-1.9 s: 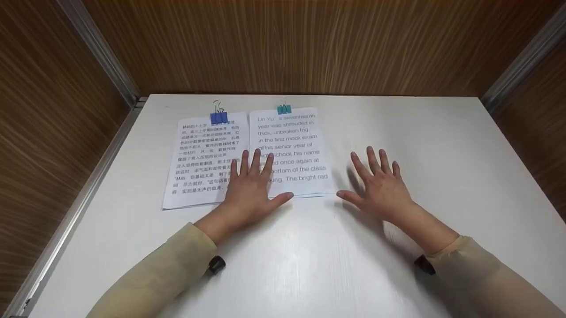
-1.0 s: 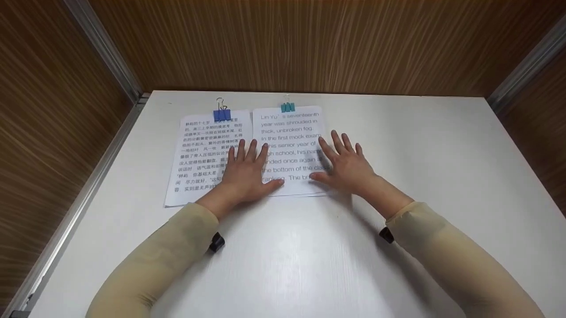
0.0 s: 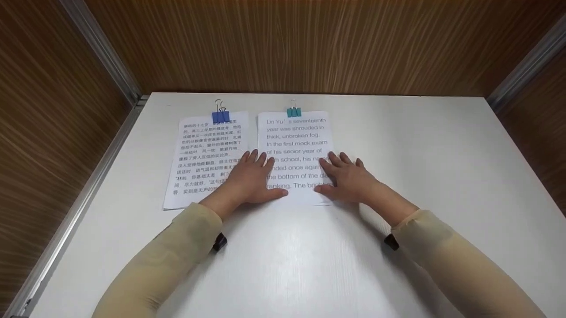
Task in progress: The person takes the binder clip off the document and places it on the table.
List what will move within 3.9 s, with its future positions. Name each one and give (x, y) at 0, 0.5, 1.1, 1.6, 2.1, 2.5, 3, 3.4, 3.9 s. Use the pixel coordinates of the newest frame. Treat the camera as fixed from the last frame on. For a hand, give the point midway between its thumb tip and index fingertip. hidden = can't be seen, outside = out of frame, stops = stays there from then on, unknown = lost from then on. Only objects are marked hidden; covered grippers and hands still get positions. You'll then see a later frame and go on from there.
paper stack with English text: (295, 156) (306, 170) (312, 185) (314, 196) (318, 205) stops
teal binder clip: (294, 112) (304, 122) (309, 134) (314, 141) (315, 148) stops
left hand: (284, 172) (294, 187) (298, 203) (300, 214) (304, 225) (304, 222) (293, 168) (292, 152) (294, 155)
right hand: (323, 171) (335, 187) (342, 205) (345, 217) (348, 227) stops

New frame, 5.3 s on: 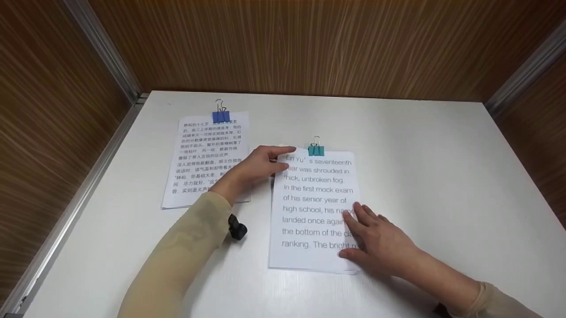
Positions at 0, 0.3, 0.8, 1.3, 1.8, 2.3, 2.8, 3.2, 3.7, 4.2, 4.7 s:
paper stack with English text: (317, 208) (316, 207) (317, 207) (318, 205) (321, 205) (325, 208) stops
teal binder clip: (316, 150) (316, 149) (317, 148) (320, 143) (324, 142) (330, 142) (333, 143) (335, 143) (338, 144) (341, 132) (374, 120)

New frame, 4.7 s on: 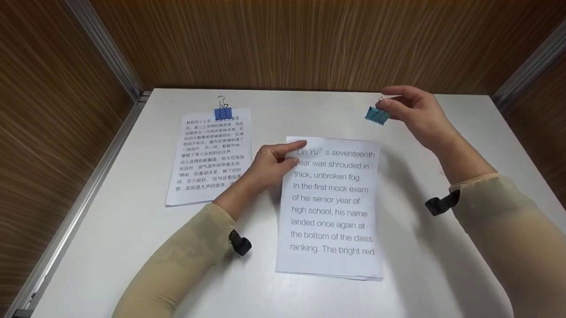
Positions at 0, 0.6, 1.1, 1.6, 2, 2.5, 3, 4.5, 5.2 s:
paper stack with English text: (331, 207) (331, 206) (330, 207) (330, 207) (331, 207) (332, 203) (330, 204) (333, 202) (357, 188)
teal binder clip: (377, 115) (416, 132) (428, 149) (435, 160) stops
left hand: (307, 149) (306, 150) (305, 150) (305, 151) (306, 151) (306, 150) (307, 153) (314, 215) unknown
right hand: (385, 98) (424, 120) (434, 138) (442, 147) (441, 148) (447, 137) (401, 162) (366, 222) (388, 210)

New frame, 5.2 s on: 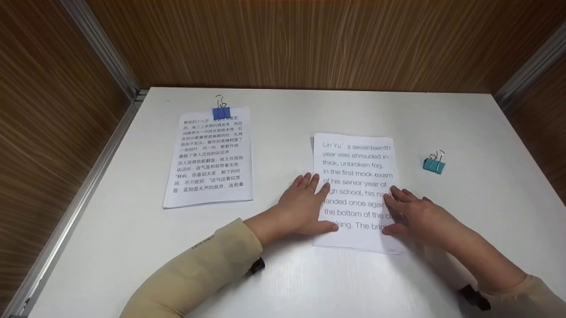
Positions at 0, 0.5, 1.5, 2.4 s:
paper stack with English text: (357, 190) (369, 183) (379, 177) (379, 178)
right hand: (388, 212) (398, 207) (407, 199) (386, 186)

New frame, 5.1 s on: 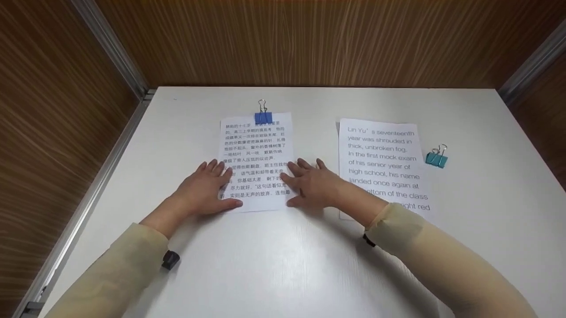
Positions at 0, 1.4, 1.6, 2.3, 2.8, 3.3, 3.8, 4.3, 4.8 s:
paper stack with Chinese text: (256, 160) (283, 185) (285, 187) stops
blue binder clip: (263, 117) (290, 136) (293, 138) stops
left hand: (241, 183) (268, 210) (270, 212) (267, 181) (268, 140) (274, 140) (275, 137) (273, 131) (274, 141)
right hand: (288, 186) (320, 216) (322, 219) unknown

